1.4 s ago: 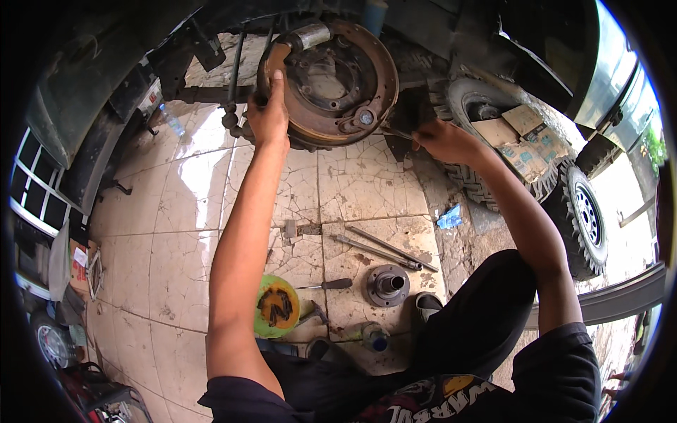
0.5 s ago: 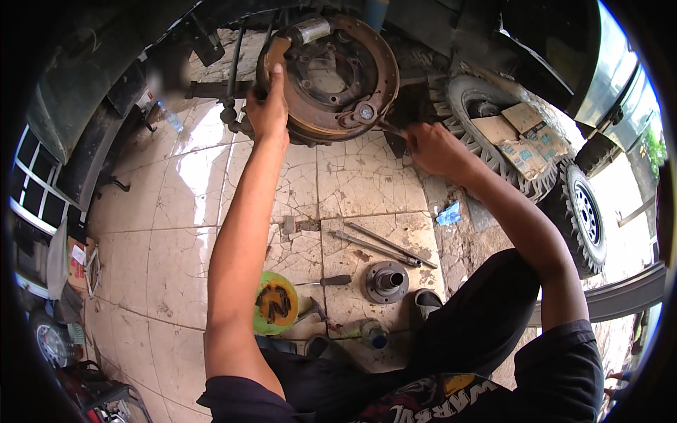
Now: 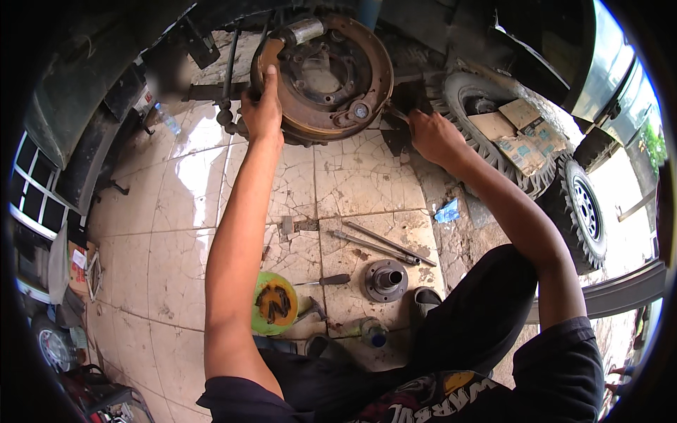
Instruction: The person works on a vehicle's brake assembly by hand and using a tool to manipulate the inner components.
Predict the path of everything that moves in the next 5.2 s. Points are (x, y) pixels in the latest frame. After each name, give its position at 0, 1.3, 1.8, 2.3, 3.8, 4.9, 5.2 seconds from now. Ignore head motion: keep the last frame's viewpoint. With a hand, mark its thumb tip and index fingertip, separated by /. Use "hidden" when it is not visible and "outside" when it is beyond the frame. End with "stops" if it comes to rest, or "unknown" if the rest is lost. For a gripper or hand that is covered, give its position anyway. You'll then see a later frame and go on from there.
thin metal hand tool: (399, 114) (393, 123) (401, 110) (393, 120) (362, 145) (353, 145) (344, 148)
right hand: (417, 124)/(418, 125) (410, 130)/(412, 131) (413, 117)/(416, 126) (409, 135)/(411, 131) (382, 160)/(384, 155) (386, 163)/(363, 145) (383, 166)/(357, 145)

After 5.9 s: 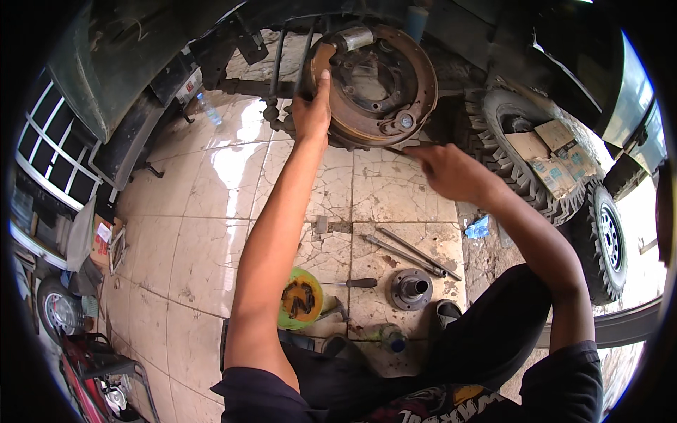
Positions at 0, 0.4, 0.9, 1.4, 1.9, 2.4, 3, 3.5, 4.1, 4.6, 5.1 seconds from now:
thin metal hand tool: (399, 151) (416, 145) (413, 147) (406, 149) (412, 146) (416, 145) (394, 153) (409, 147) (390, 154) (404, 148) (403, 153)
right hand: (431, 169)/(409, 149) (440, 160)/(417, 146) (439, 163)/(419, 147) (437, 177)/(419, 154) (439, 169)/(419, 143) (440, 166)/(425, 147) (425, 182)/(405, 151) (429, 167)/(414, 148) (416, 181)/(402, 156) (423, 171)/(410, 150) (428, 178)/(415, 153)

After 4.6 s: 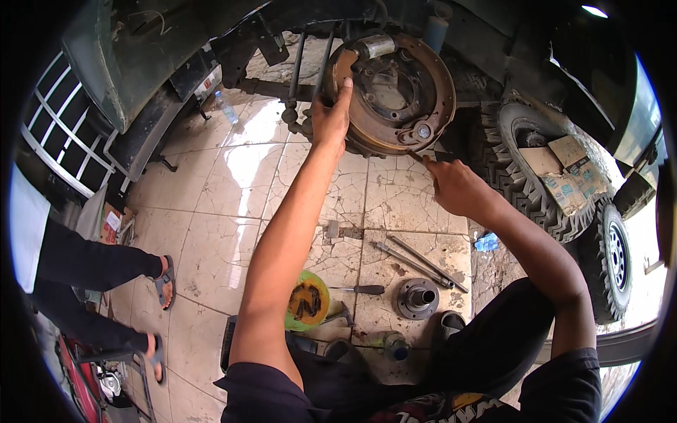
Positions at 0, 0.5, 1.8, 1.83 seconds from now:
thin metal hand tool: (419, 158) (417, 162) (378, 160) (380, 160)
right hand: (436, 181)/(424, 160) (441, 188)/(429, 163) (406, 191)/(393, 163) (408, 190)/(396, 163)

